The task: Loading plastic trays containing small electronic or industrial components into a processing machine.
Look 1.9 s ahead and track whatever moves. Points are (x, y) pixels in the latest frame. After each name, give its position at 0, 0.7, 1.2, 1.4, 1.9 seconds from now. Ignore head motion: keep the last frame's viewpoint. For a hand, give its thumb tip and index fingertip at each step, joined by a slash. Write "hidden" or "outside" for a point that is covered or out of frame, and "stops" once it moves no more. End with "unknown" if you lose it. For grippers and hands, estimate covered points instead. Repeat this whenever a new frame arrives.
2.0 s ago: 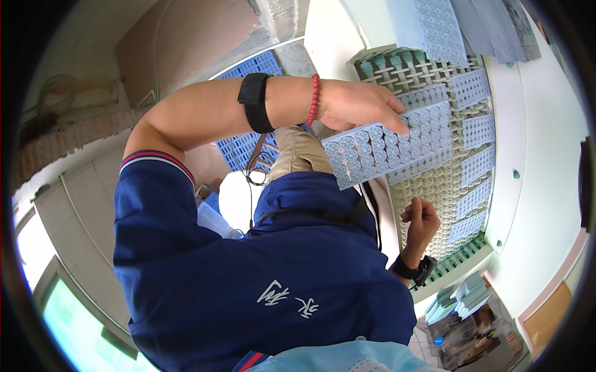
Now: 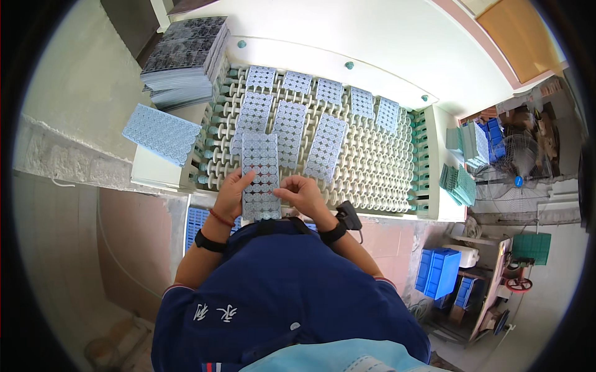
stack of light blue perforated trays: (260, 177) (265, 173) (282, 170) (277, 172) (266, 174)
light blue perforated tray: hidden (360, 150) (364, 138) stops
light blue perforated tray: hidden hidden hidden (326, 157) (385, 150)
left hand: (252, 175)/(261, 169) (250, 172)/(263, 167) (269, 172)/(277, 169) (264, 173)/(273, 169) (252, 175)/(258, 172)
right hand: (278, 193)/(282, 193) (367, 163)/(370, 163) (298, 185)/(296, 188) (342, 169)/(339, 171) (336, 166)/(339, 163)

